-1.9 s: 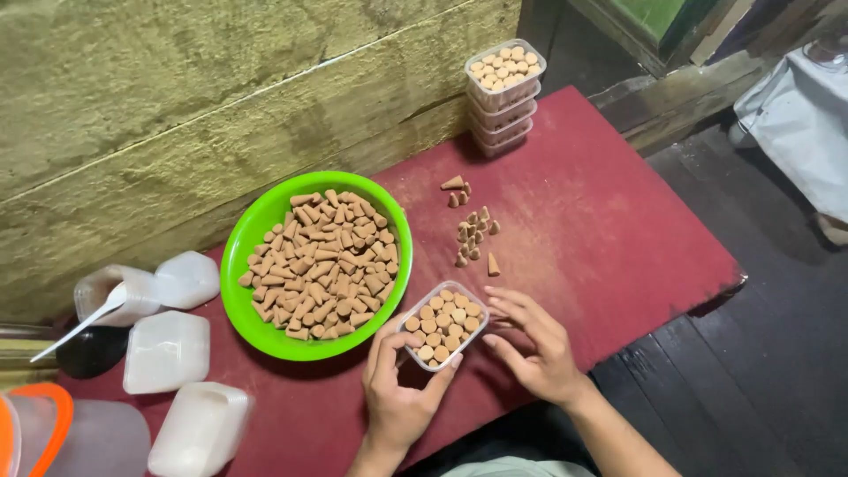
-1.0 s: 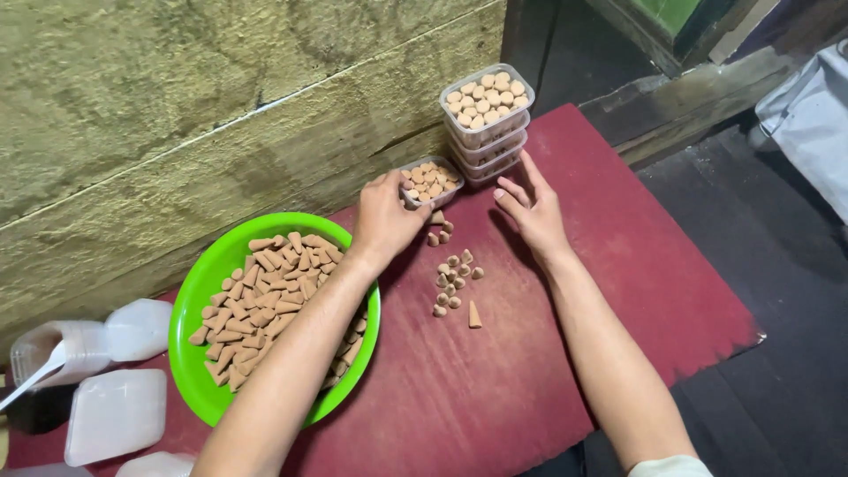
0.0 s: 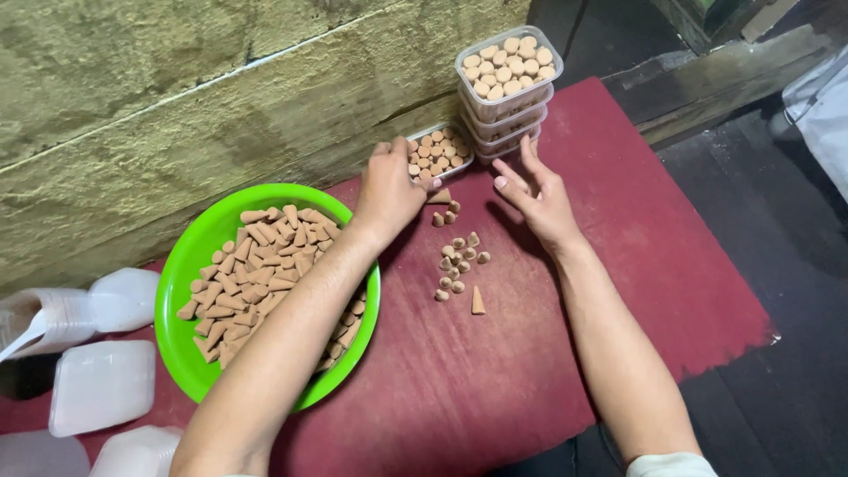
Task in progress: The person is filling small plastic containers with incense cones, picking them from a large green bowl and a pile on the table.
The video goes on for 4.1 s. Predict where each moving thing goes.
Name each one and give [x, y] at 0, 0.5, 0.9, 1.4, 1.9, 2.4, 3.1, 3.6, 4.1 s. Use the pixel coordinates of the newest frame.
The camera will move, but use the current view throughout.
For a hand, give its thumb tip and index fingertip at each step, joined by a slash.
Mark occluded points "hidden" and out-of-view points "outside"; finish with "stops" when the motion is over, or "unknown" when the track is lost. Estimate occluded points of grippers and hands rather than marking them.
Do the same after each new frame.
small handful of brown incense cones: [444, 208] [444, 208] [444, 208] [444, 208] [442, 202] [439, 215] [463, 348] [499, 303] [493, 301]
left hand: [440, 186]/[412, 160] [398, 248]/[391, 225] [292, 406]/[286, 396] [245, 451]/[237, 436] [258, 441]/[244, 423] [258, 439]/[241, 422] [269, 433]/[250, 420] [278, 428]/[255, 416] [279, 426]/[256, 414]
right hand: [499, 182]/[525, 136] [491, 191]/[493, 159] [455, 236]/[448, 198] [428, 247]/[423, 206] [436, 218]/[417, 201] [429, 220]/[430, 221] [453, 367]/[447, 346] [519, 322]/[498, 291] [491, 328]/[492, 297]

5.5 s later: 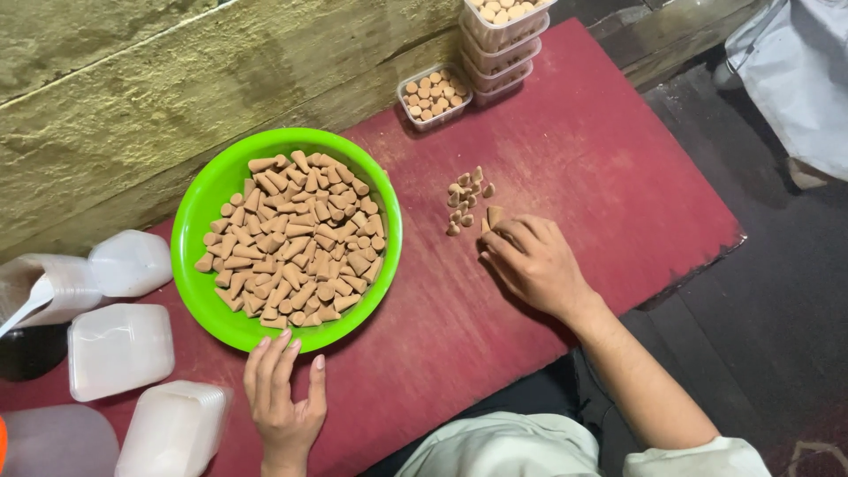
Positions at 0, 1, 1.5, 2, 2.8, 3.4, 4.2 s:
empty small clear plastic container: [172, 431] [172, 431] [172, 431] [172, 431] [180, 417] [149, 436] [268, 281]
small handful of brown incense cones: [497, 219] [507, 228] stops
single brown incense cone: [485, 228] [479, 245] [479, 245] [479, 245] [479, 245] [479, 245] hidden
left hand: [317, 357]/[296, 345] [316, 352]/[296, 339] [318, 351]/[297, 340] [314, 356]/[298, 342] [195, 437]/[129, 427] [166, 455]/[82, 447] [303, 353]/[127, 387]
right hand: [482, 251]/[487, 238] [394, 173]/[397, 176] [524, 231]/[543, 236] [500, 265]/[501, 257] [477, 292]/[476, 290] [480, 302]/[475, 296] [329, 290]/[290, 303]

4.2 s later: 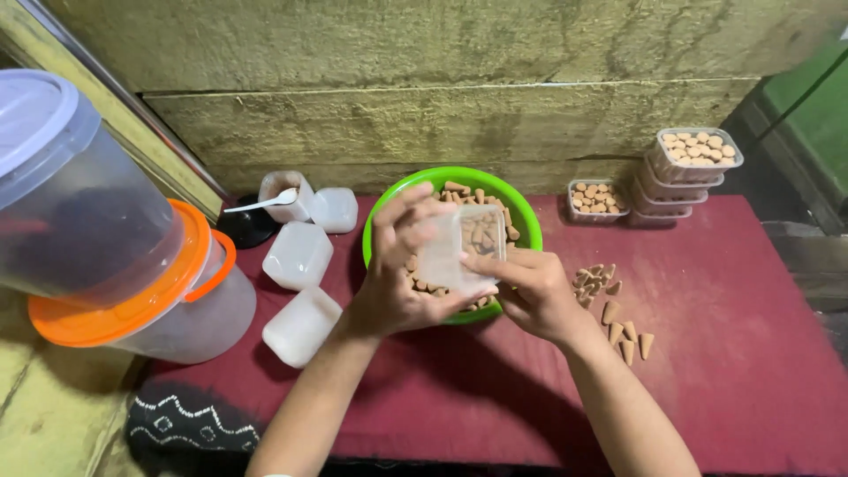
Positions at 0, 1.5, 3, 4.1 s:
empty small clear plastic container: [460, 248] [478, 218] [472, 203] [471, 220]
left hand: [489, 284]/[438, 226] [478, 181]/[498, 174] [462, 172]/[481, 143] [438, 215]/[484, 165]
right hand: [493, 275]/[470, 266] [510, 219]/[481, 210] [510, 217]/[476, 213] [480, 236]/[468, 228]

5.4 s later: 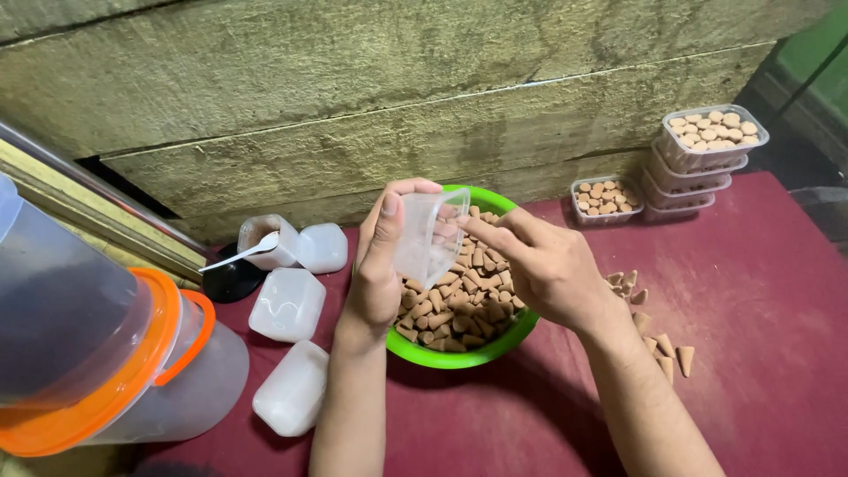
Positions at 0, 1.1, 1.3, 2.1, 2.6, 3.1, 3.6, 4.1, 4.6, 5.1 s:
empty small clear plastic container: [429, 236] [427, 251] [423, 242] [426, 238] [429, 223] [448, 262] [465, 265] [472, 268] [475, 275] [455, 275]
left hand: [388, 199]/[438, 190] [351, 245]/[439, 208] [351, 224]/[434, 193] [355, 224]/[432, 192] [357, 198]/[433, 178] [377, 243]/[452, 214] [406, 257]/[475, 224] [402, 254]/[478, 226] [409, 243]/[494, 233] [386, 288]/[465, 234]
right hand: [510, 235]/[460, 221] [431, 354]/[396, 303] [443, 331]/[412, 301] [427, 323]/[404, 257] [457, 283]/[449, 271] [451, 322]/[450, 232] [437, 375]/[449, 326] [445, 356]/[447, 261] [448, 357]/[432, 317] [442, 340]/[424, 305]

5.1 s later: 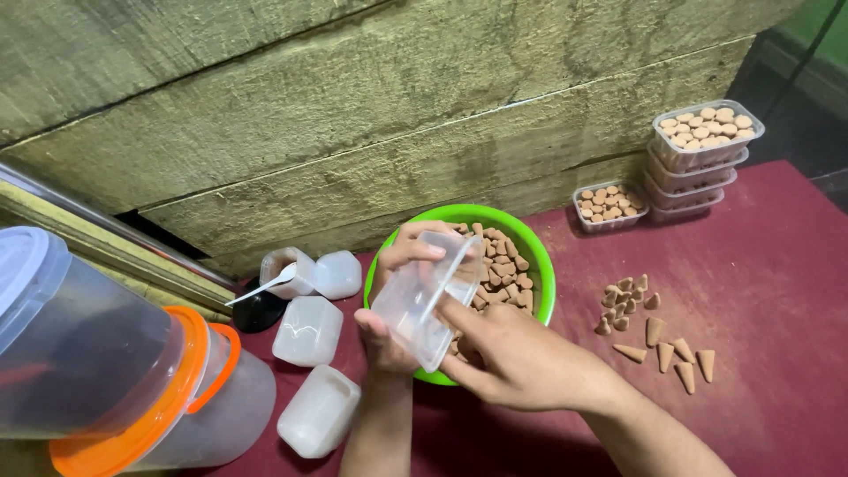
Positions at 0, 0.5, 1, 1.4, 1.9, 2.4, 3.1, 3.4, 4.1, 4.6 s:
empty small clear plastic container: [428, 297] [439, 296] [427, 291] [413, 280] [413, 272] [396, 246] [424, 267] [437, 267] [436, 287] [458, 308]
left hand: [361, 314]/[438, 257] [370, 304]/[451, 262] [350, 307]/[443, 249] [356, 307]/[421, 244] [359, 284]/[426, 236] [339, 241]/[403, 205] [361, 239]/[429, 221] [386, 226]/[444, 231] [387, 246]/[439, 221] [440, 283]/[476, 250]
right hand: [437, 358]/[419, 325] [446, 380]/[433, 376] [481, 321]/[438, 287] [439, 360]/[408, 298] [437, 385]/[392, 318] [455, 285]/[472, 283] [467, 295]/[429, 265] [492, 269]/[449, 260] [464, 307]/[442, 308] [503, 281]/[484, 289]

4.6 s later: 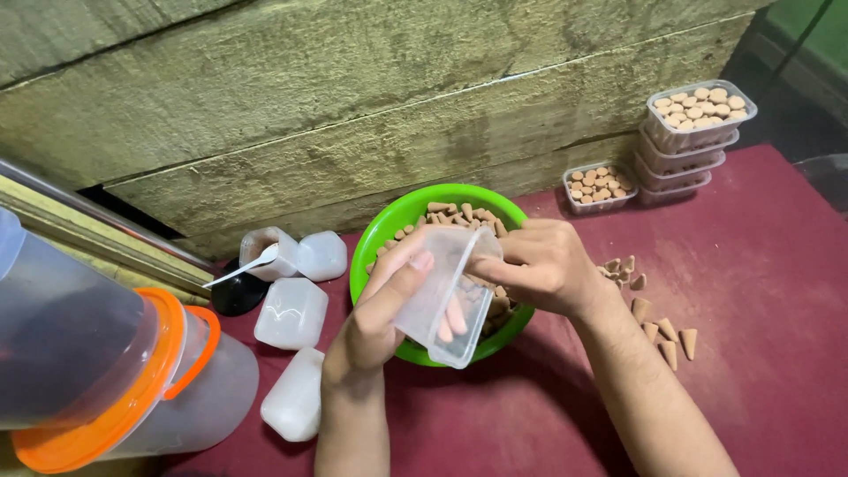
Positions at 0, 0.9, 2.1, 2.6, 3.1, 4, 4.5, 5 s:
empty small clear plastic container: [447, 291] [442, 261] [450, 260] [421, 253] [413, 244] [411, 263] [409, 261] [404, 272]
left hand: [428, 266]/[466, 232] [377, 230]/[453, 238] [426, 287]/[448, 180] [398, 257]/[431, 177] [364, 234]/[412, 171] [330, 244]/[427, 209] [351, 292]/[418, 202] [335, 303]/[405, 227]
right hand: [493, 264]/[473, 272] [474, 258]/[457, 266] [486, 262]/[452, 259] [465, 263]/[443, 261] [469, 239]/[441, 221] [422, 353]/[378, 298] [434, 321]/[403, 246] [424, 366]/[382, 324]

